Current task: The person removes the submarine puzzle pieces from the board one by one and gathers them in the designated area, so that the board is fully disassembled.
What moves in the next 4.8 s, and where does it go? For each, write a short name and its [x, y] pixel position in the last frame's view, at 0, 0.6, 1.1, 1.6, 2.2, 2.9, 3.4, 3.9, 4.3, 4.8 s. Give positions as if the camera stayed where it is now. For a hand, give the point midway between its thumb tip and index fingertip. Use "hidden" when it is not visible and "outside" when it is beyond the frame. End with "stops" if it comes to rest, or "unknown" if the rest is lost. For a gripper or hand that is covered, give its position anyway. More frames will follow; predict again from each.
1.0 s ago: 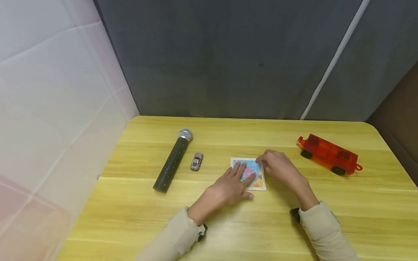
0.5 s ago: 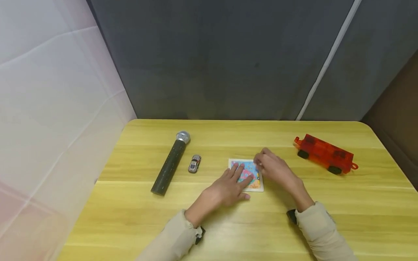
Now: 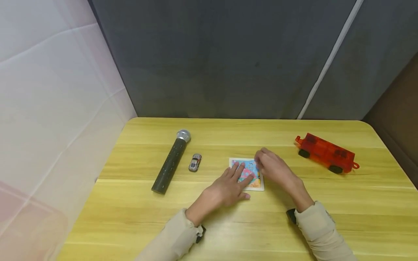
light blue corner puzzle piece: [255, 165] [267, 167] [304, 176] stops
light blue edge puzzle piece: [248, 165] [248, 165] [248, 165] [248, 165] [248, 165] [259, 160] [285, 172] [289, 173] stops
right hand: [248, 163] [259, 163] [293, 172] [273, 169] [241, 164] [253, 159] [277, 169] [265, 167] [231, 167] [231, 164]

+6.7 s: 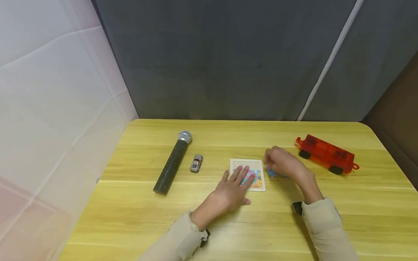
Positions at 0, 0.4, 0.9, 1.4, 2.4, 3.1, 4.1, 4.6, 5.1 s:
multicolored edge puzzle piece: [257, 175] [257, 175] [257, 175] [258, 173] [309, 192] stops
pink center puzzle piece: [250, 174] [250, 174] [250, 174] [250, 174] [250, 174] [246, 175] [284, 189] [292, 190] [292, 189]
right hand: [254, 167] [247, 176] [247, 174] [252, 173] [289, 181] [237, 170] [271, 181] [284, 181] unknown

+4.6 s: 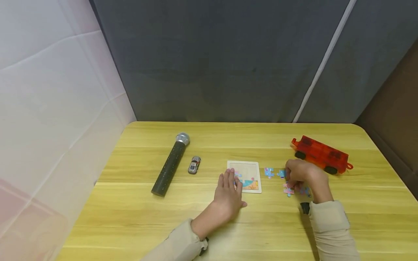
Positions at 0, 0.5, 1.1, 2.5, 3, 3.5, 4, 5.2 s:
pink and blue edge puzzle piece: [237, 175] [237, 175] [235, 175] [274, 185] stops
orange corner puzzle piece: [253, 186] [253, 186] [253, 186] [253, 186] [253, 186] [253, 186] [279, 194] hidden
left hand: [232, 190] [233, 190] [233, 192] [232, 191] [232, 189] [237, 200] unknown

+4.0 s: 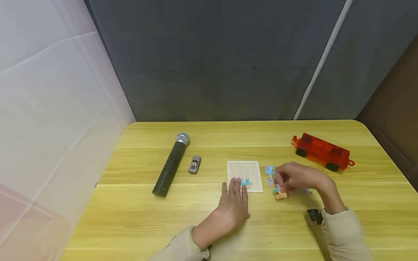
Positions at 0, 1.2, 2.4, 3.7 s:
orange corner puzzle piece: [280, 193] hidden [309, 201] [309, 201]

